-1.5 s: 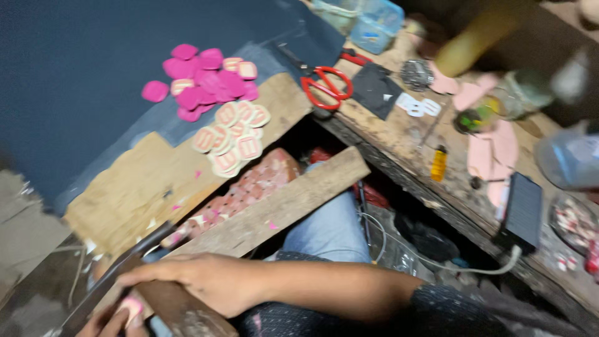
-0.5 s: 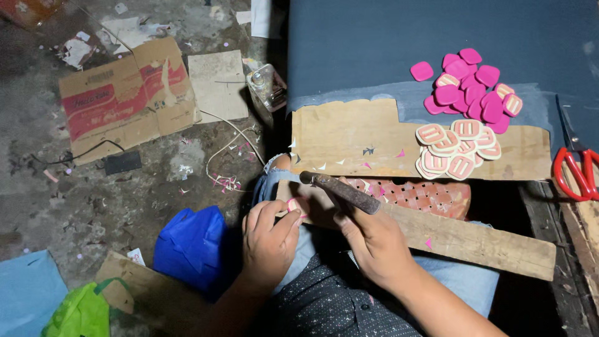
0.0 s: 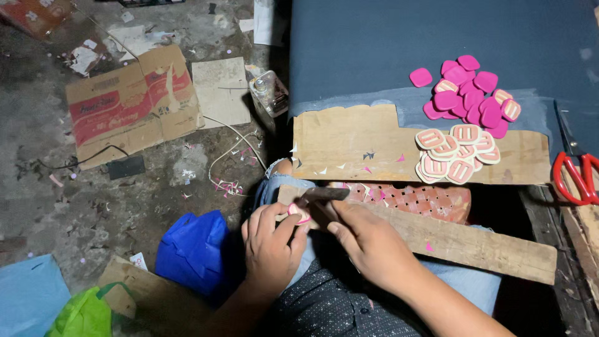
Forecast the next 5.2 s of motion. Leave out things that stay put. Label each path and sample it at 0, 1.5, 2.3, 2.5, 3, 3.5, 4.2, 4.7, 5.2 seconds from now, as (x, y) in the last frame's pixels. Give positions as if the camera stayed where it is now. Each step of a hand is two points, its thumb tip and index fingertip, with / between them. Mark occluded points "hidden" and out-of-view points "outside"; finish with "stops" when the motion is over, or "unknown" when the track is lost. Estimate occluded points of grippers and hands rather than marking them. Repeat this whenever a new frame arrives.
wooden-handled hammer: (325, 203) (393, 236) (423, 235) (406, 235) (387, 232) (385, 234) (416, 236) (415, 244) (417, 242)
pink rounded-square buckle piece: (299, 213) (363, 223) (370, 229) (369, 229) (364, 226) (365, 227) (372, 229) (365, 222) (430, 172)
left hand: (306, 229)/(300, 216) (362, 239)/(365, 229) (369, 248)/(369, 234) (368, 247)/(368, 235) (358, 245)/(367, 235) (353, 257)/(370, 236) (360, 250)/(369, 237) (351, 222)/(355, 212) (373, 205)/(373, 197)
right hand: (335, 230)/(333, 205) (405, 256)/(402, 248) (411, 256)/(416, 239) (405, 260)/(412, 249) (392, 259)/(392, 230) (392, 257)/(392, 224) (417, 259)/(425, 228) (413, 262)/(416, 229) (437, 171)/(435, 166)

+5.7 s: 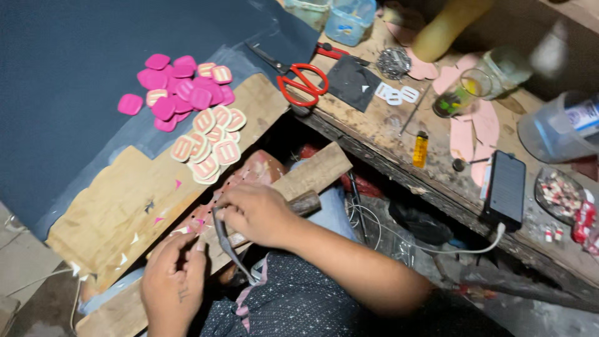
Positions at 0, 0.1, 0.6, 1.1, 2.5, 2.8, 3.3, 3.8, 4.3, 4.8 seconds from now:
wooden-handled hammer: (251, 230) (249, 230) (246, 227) (265, 227) stops
left hand: (197, 249)/(191, 236) (195, 247)/(188, 235) (179, 239)/(173, 236) (181, 237)/(172, 239) (186, 240)/(178, 237) (191, 243)/(184, 237) (189, 243)/(183, 234) (189, 243)/(183, 235) (192, 245)/(185, 235) (203, 246)/(197, 238)
right hand: (220, 213)/(220, 203) (224, 227)/(221, 215) (213, 231)/(210, 217) (305, 193)/(307, 179) (328, 215)/(330, 200) (364, 200)/(370, 187) (404, 193)/(412, 186) (481, 197)/(489, 190) (471, 189)/(479, 186) (287, 199)/(288, 187)

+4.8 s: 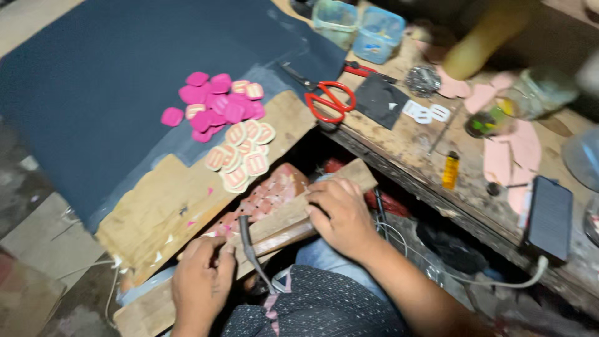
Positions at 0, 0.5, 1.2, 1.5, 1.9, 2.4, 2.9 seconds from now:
pink rounded-square buckle piece: hidden hidden (206, 228) (218, 251) (236, 263) (239, 270) (236, 258)
left hand: (228, 250)/(222, 242) (232, 247)/(229, 241) (214, 247)/(220, 226) (222, 256)/(228, 243) (231, 264)/(234, 257) (236, 271)/(241, 265) (240, 265)/(242, 258)
right hand: (309, 211)/(310, 200) (236, 164)/(242, 151) (214, 241)/(207, 224) (233, 251)/(225, 234) (252, 244)/(250, 252) (254, 243)/(250, 254) (254, 242)/(252, 244)

